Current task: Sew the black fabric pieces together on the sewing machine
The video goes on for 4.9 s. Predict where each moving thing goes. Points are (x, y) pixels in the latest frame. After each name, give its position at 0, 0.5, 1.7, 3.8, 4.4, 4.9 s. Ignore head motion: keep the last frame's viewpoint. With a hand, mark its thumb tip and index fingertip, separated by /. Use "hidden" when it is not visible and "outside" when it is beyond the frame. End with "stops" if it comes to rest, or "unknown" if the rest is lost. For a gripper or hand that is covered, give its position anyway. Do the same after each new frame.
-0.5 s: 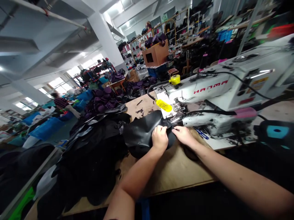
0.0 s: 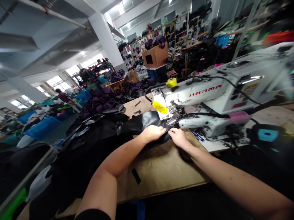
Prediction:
black leather pouch: (145, 126) (144, 126) (153, 138) (156, 140) (150, 124) (147, 125)
left hand: (162, 133)/(163, 132) (165, 131)/(165, 129) (176, 141)/(171, 130) (173, 154)/(173, 154) (168, 132)/(168, 132) (168, 130)/(167, 131)
right hand: (169, 131)/(169, 135) (166, 128)/(166, 130) (169, 132)/(168, 134) (182, 157)/(177, 154) (171, 136)/(170, 135) (169, 131)/(169, 132)

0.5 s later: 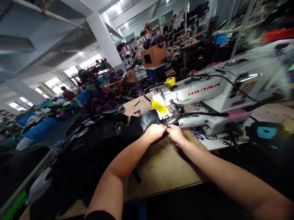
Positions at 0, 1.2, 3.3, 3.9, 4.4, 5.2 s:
black leather pouch: (143, 126) (153, 138) (156, 140) (150, 124) (147, 125) (144, 129)
left hand: (164, 130)/(164, 129) (176, 140)/(170, 130) (173, 153)/(173, 153) (168, 132)/(167, 131) (168, 129)/(167, 130) (166, 131)/(165, 131)
right hand: (165, 128)/(165, 130) (168, 132)/(168, 134) (182, 156)/(177, 153) (171, 135)/(169, 134) (168, 130)/(169, 132) (169, 132)/(170, 132)

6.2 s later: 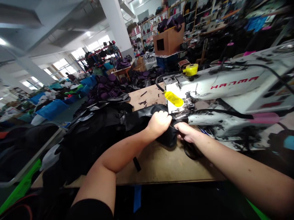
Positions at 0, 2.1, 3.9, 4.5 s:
black leather pouch: (151, 125) (157, 122) (150, 116) (150, 114)
left hand: (170, 121)/(167, 122) (179, 134)/(177, 125) (174, 128)/(172, 127) (166, 124)/(166, 126)

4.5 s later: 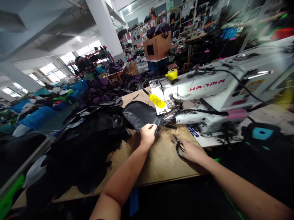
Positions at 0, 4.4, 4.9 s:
black leather pouch: (141, 117) (140, 134) (147, 132)
left hand: (156, 125)/(157, 127) (133, 122)/(129, 128) (137, 118)/(136, 122)
right hand: (186, 153)/(181, 145) (161, 122)/(162, 127) (163, 124)/(165, 129)

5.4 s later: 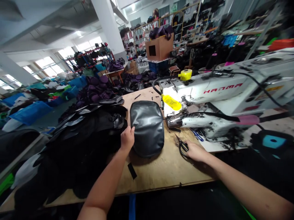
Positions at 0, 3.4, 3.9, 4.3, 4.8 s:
black fabric loop strip: hidden (100, 202) (151, 178) (156, 172) (169, 163)
left hand: (132, 128)/(132, 133) (81, 151)/(79, 155) (135, 134)/(138, 130) (142, 123)/(143, 120) (161, 127)/(156, 121)
right hand: (188, 154)/(183, 145) (155, 166)/(151, 151) (172, 164)/(169, 164) (210, 191)/(208, 192) (269, 168)/(281, 161)

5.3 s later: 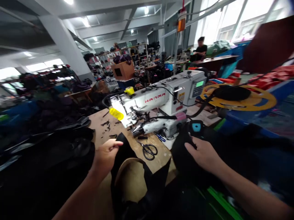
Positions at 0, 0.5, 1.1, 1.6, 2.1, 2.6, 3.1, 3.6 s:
black fabric loop strip: (131, 171) (107, 199) outside outside outside outside (119, 212) (121, 206)
black fabric panel: (187, 156) (105, 165) (115, 182) (118, 174) (120, 175) (122, 175) (133, 172) (133, 162)
left hand: (121, 146)/(123, 143) (110, 146)/(110, 149) (110, 152)/(112, 143) (113, 143)/(115, 143) (115, 143)/(116, 142) (118, 141)/(120, 140) (132, 136)/(132, 136) (131, 131)/(131, 130)
right hand: (186, 143)/(184, 144) (119, 159)/(117, 152) (124, 170)/(129, 173) (121, 151)/(128, 156) (120, 151)/(122, 154) (123, 148)/(127, 153) (132, 142)/(136, 147) (132, 136)/(133, 140)

